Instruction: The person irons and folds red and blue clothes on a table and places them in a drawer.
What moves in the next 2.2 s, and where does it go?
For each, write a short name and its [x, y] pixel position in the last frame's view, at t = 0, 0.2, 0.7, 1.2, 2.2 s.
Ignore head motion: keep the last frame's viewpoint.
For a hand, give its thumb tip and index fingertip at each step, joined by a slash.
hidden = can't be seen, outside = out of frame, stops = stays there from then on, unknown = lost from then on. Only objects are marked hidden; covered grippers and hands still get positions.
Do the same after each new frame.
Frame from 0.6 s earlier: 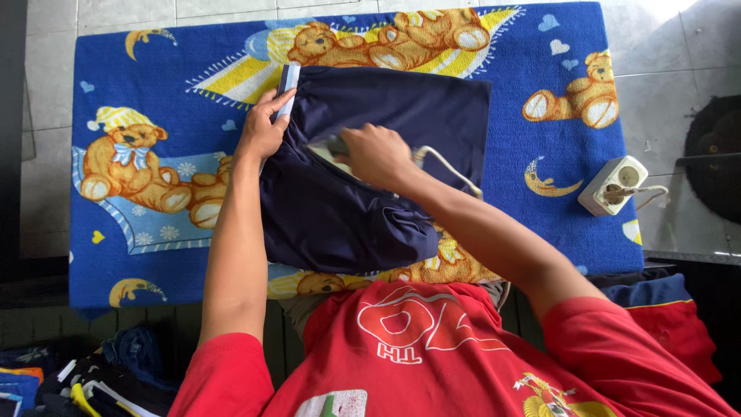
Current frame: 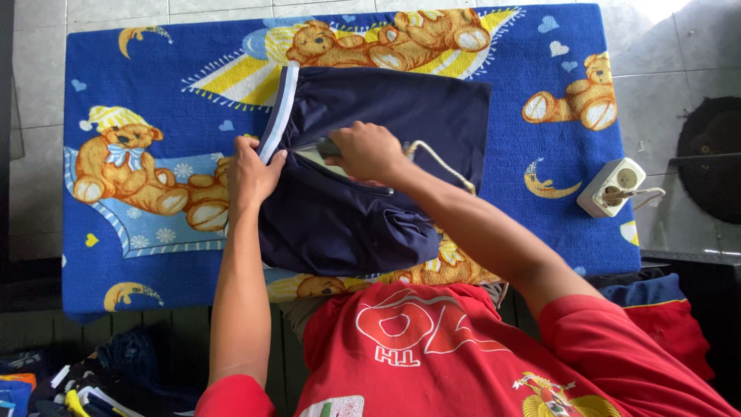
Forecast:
corded clothes iron: [345, 161] [346, 161] [392, 173] [399, 132] [388, 122]
left hand: [284, 153]/[254, 144] [281, 152]/[257, 135] [339, 174]/[306, 141] [338, 174]/[312, 137] [333, 178]/[308, 138]
right hand: [324, 163]/[341, 149] [326, 161]/[345, 149] [378, 168]/[395, 159] [387, 115]/[407, 107] [373, 107]/[390, 99]

